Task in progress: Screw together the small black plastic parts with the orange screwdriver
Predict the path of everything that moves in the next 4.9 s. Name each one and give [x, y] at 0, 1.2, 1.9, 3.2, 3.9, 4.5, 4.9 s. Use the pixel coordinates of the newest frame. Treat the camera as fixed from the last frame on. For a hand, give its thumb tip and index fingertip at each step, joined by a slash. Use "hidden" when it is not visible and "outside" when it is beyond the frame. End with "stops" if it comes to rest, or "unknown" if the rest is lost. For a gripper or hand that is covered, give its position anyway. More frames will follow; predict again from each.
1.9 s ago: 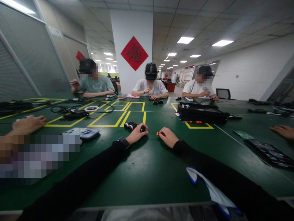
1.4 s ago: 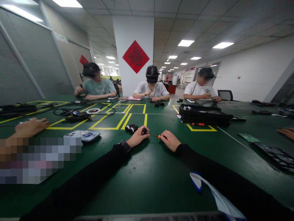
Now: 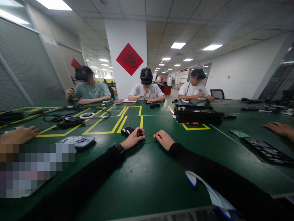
small black plastic part: [139, 133] [139, 133] [139, 133] [138, 133] [150, 135] [188, 127] [215, 129]
left hand: [145, 136]/[145, 132] [144, 136]/[144, 132] [144, 136]/[144, 132] [144, 137]/[143, 131] [148, 130]/[151, 128] [148, 144]/[146, 138] [148, 140]/[145, 138]
right hand: [157, 136]/[156, 137] [156, 136]/[156, 140] [155, 139]/[156, 138] [157, 139]/[157, 136] [148, 141]/[149, 129] [187, 129]/[188, 124] [213, 131]/[215, 128]

